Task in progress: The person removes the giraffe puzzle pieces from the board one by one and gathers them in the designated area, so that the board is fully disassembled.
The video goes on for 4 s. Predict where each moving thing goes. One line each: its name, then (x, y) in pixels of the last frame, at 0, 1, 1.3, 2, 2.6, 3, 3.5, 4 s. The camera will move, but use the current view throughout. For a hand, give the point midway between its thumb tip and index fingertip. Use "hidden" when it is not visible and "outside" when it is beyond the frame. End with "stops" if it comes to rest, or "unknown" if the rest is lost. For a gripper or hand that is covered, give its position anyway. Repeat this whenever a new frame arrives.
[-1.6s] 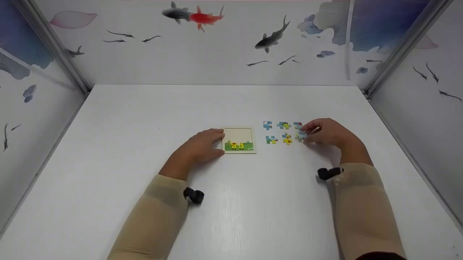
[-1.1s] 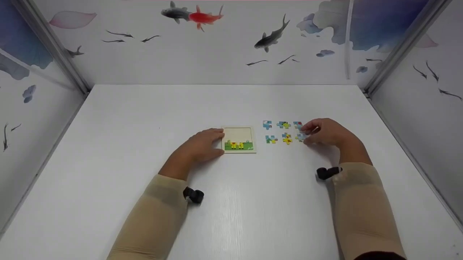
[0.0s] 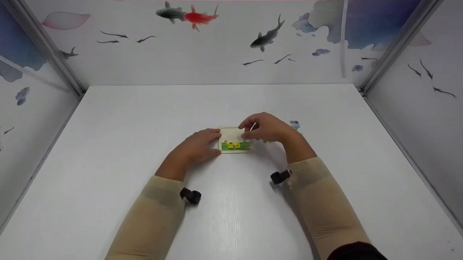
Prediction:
green corner puzzle piece with yellow patch: (225, 147) (226, 146) (226, 146) (226, 146) (243, 141) (266, 145) (271, 151) (271, 154)
right hand: (245, 134) (232, 147) (233, 147) (233, 146) (248, 141) (271, 146) (277, 152) (276, 154)

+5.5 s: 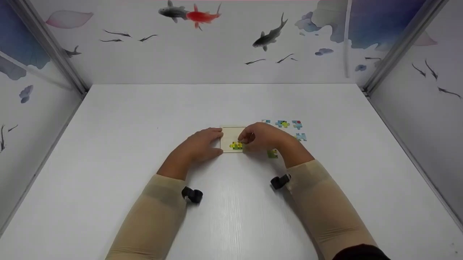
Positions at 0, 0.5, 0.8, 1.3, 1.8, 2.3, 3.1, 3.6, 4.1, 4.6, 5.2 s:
yellow and green giraffe-legs puzzle piece: (237, 146) (237, 146) (237, 146) (237, 145) (237, 145) (252, 140) (287, 151) stops
right hand: (246, 147) (244, 149) (245, 149) (245, 147) (245, 146) (261, 141) (295, 151) (297, 149) (277, 141) (255, 138) (251, 147)

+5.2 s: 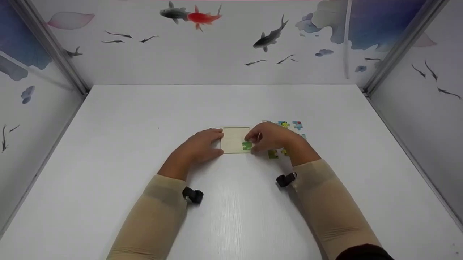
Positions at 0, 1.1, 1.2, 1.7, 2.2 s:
plain green corner puzzle piece: (247, 146) (247, 144) (247, 144) (265, 138) (298, 143)
right hand: (251, 147) (251, 146) (251, 146) (269, 140) (300, 144)

